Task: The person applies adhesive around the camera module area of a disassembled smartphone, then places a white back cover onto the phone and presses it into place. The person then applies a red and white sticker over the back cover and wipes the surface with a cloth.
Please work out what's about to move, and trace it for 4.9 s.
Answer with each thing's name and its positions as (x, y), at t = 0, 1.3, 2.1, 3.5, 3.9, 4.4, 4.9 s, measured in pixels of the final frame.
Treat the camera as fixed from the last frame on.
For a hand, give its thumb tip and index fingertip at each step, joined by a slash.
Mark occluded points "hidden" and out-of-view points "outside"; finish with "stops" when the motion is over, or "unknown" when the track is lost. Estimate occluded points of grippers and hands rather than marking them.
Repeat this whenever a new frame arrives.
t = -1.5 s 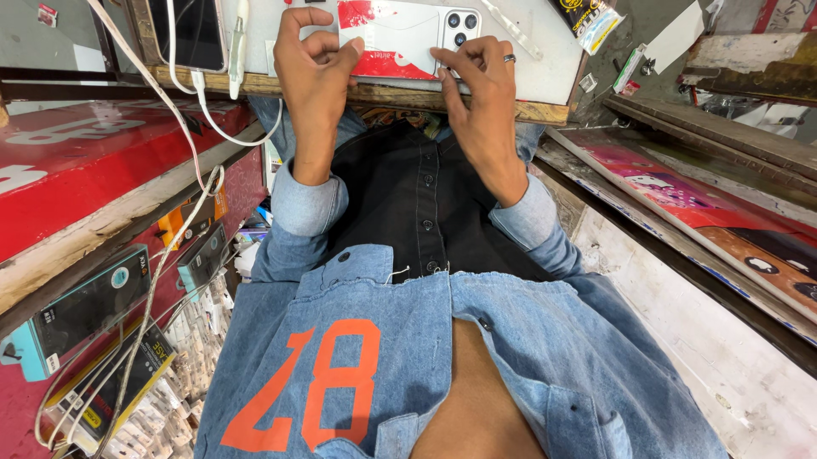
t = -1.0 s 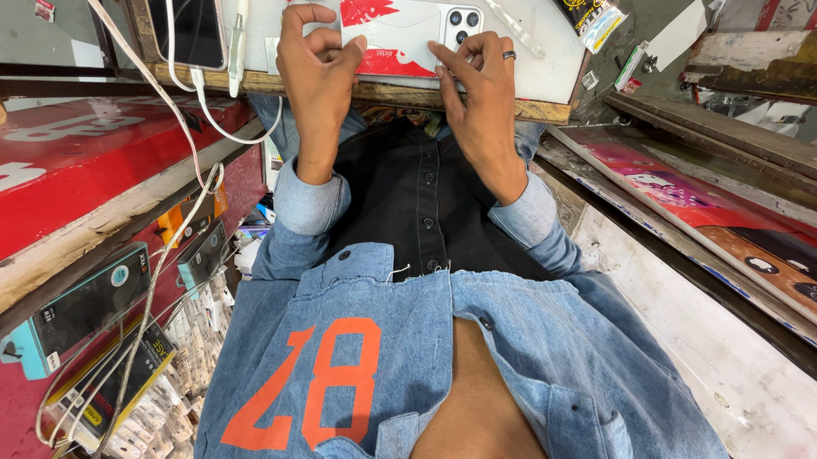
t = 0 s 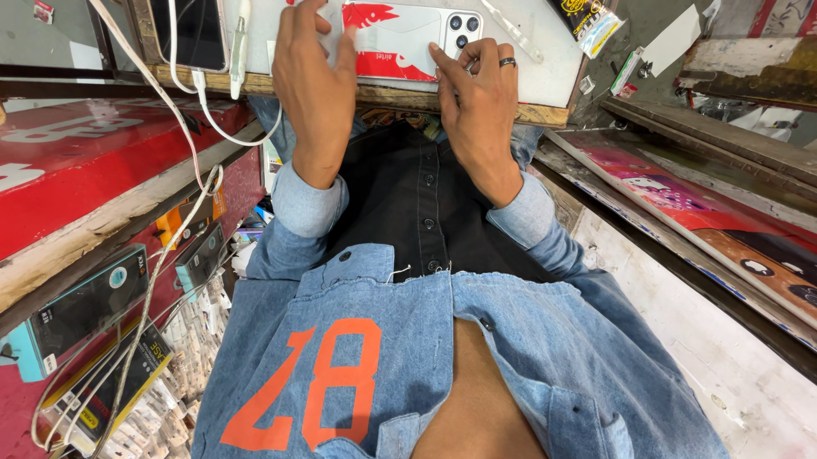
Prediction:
left hand: (347, 33)/(324, 3) (353, 72)/(349, 17) (350, 69)/(335, 18) (353, 76)/(332, 26) (355, 79)/(337, 43) (359, 108)/(337, 73) (381, 117)/(342, 71)
right hand: (441, 73)/(434, 43) (406, 67)/(406, 13) (407, 66)/(402, 14) (385, 68)/(347, 21) (385, 57)/(340, 15) stops

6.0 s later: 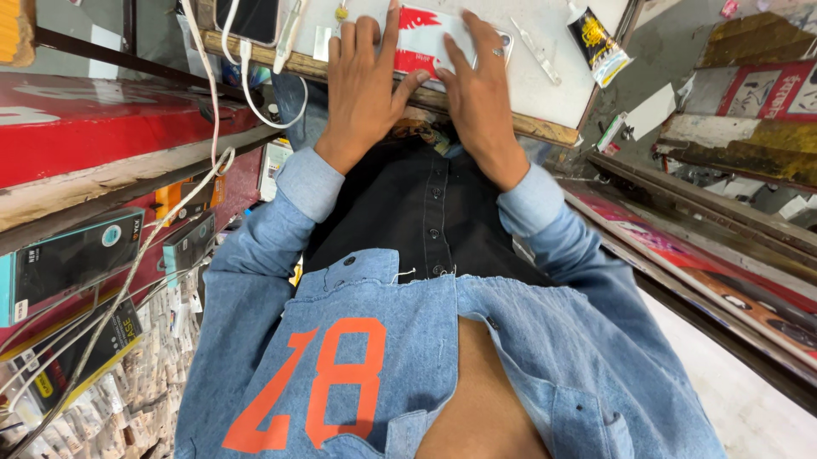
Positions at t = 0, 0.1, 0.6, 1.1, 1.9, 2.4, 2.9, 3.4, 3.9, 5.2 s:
white smartphone with red and white sticker: (448, 48) (444, 50) (438, 51) (438, 49) (418, 35) (459, 41) stops
pink and white patterned cloth: hidden hidden hidden hidden hidden hidden hidden (487, 67) (480, 65) (446, 130)
left hand: (432, 78)/(390, 5) (429, 86)/(388, 13) (424, 109)/(378, 48) (336, 79)/(345, 70) (353, 44)/(361, 68) (384, 50)/(381, 66) (386, 54)/(389, 55) (483, 68)/(469, 14) (449, 48)/(462, 29) (473, 107)/(458, 107)
right hand: (441, 73)/(447, 38) (457, 74)/(471, 40) (470, 82)/(462, 40) (464, 85)/(467, 45) (429, 83)/(459, 25) unknown

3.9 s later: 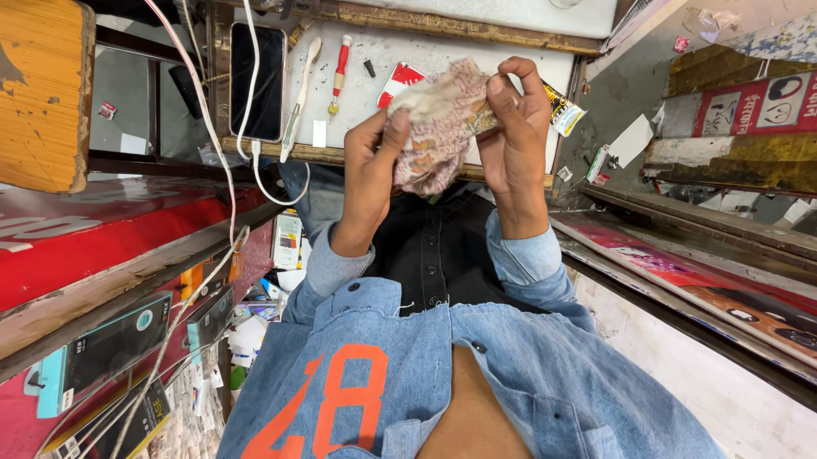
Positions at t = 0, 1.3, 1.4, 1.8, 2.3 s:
pink and white patterned cloth: (438, 128) (421, 182) (421, 188) (429, 192) (368, 182)
left hand: (408, 118)/(420, 102) (434, 163)/(423, 163) (437, 169)/(422, 169) (436, 164)/(423, 158) (363, 150)/(364, 137)
right hand: (496, 83)/(501, 70) (429, 157)/(416, 143) (429, 157)/(415, 147) (430, 146)/(425, 139) outside

